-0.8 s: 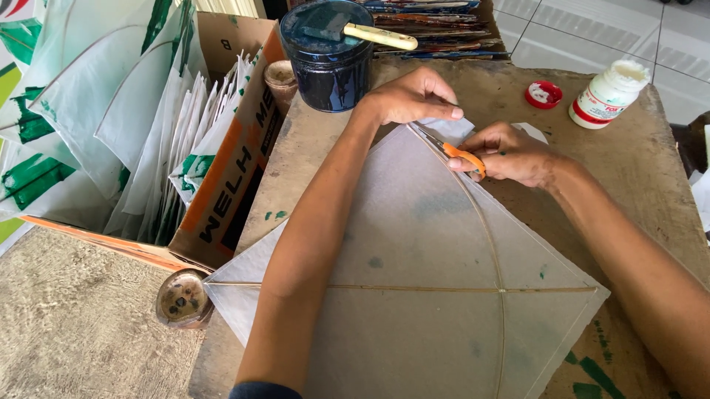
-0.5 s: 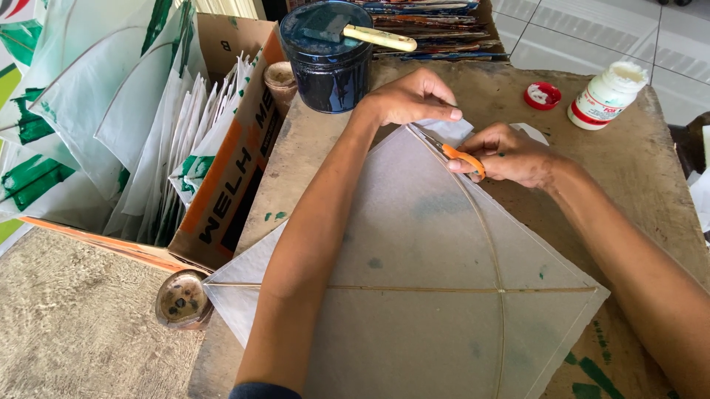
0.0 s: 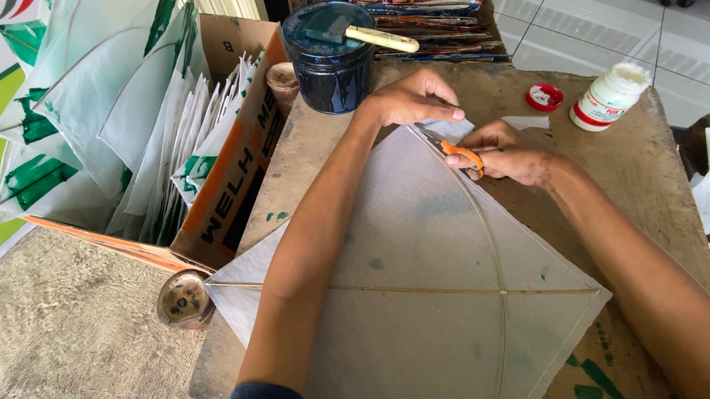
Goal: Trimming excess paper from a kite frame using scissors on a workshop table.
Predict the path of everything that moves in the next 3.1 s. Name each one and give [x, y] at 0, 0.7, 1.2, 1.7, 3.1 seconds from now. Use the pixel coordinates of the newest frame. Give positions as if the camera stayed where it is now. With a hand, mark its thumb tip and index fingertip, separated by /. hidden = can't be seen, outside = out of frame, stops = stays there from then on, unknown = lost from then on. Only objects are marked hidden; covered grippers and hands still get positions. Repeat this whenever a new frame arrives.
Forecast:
orange-handled scissors: [454, 151] [451, 148] [447, 148] [547, 171] hidden
white paper strip: [456, 130] [455, 124] [457, 119] [493, 126] [643, 204]
left hand: [466, 117]/[429, 114] [467, 111]/[429, 110] [464, 105]/[441, 113] [470, 87]/[468, 66] [682, 150]/[703, 148]
right hand: [446, 164]/[451, 173] [444, 159]/[444, 165] [440, 163]/[442, 166] [533, 186]/[530, 184] [675, 162]/[700, 162]

